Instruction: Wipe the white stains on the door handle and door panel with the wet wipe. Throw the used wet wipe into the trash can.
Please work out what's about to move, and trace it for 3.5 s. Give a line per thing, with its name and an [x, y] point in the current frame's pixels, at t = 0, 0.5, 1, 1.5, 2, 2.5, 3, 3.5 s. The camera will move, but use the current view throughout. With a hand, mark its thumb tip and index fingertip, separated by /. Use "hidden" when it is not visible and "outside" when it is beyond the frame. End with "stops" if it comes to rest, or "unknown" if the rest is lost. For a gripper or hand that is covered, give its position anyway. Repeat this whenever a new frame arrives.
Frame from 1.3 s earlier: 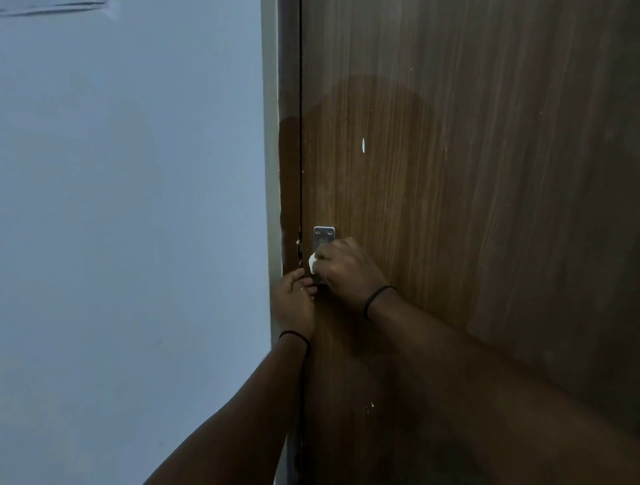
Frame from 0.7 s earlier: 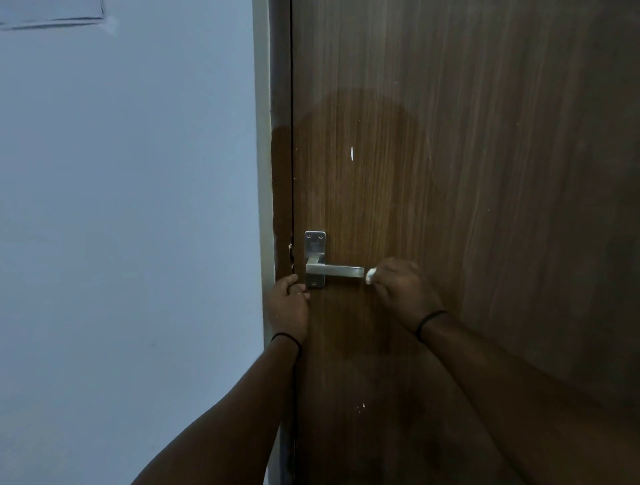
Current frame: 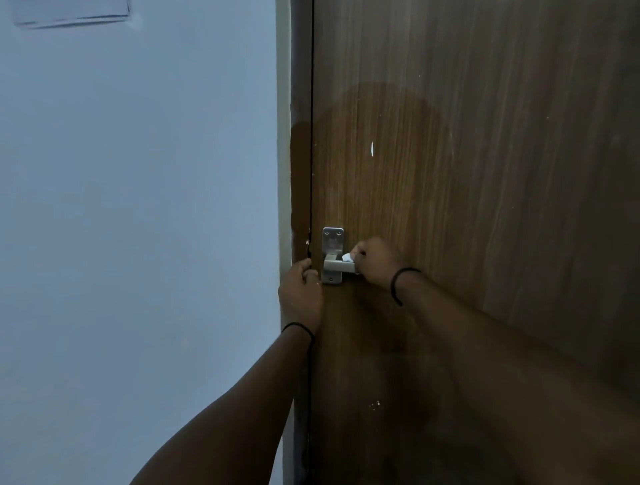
crumpled white wet wipe: [348, 258] [402, 290] [390, 298] [414, 302] [451, 321] [575, 331] outside hidden
left hand: [309, 271]/[310, 259] [320, 284]/[326, 279] [384, 294]/[387, 291] [402, 302]/[406, 299] [444, 325]/[448, 323] [566, 325]/[562, 326] outside outside
right hand: [354, 253]/[351, 259] [410, 287]/[405, 290] [389, 291]/[388, 289] [413, 308]/[414, 296] [454, 320]/[454, 316] [573, 331]/[566, 327] outside unknown

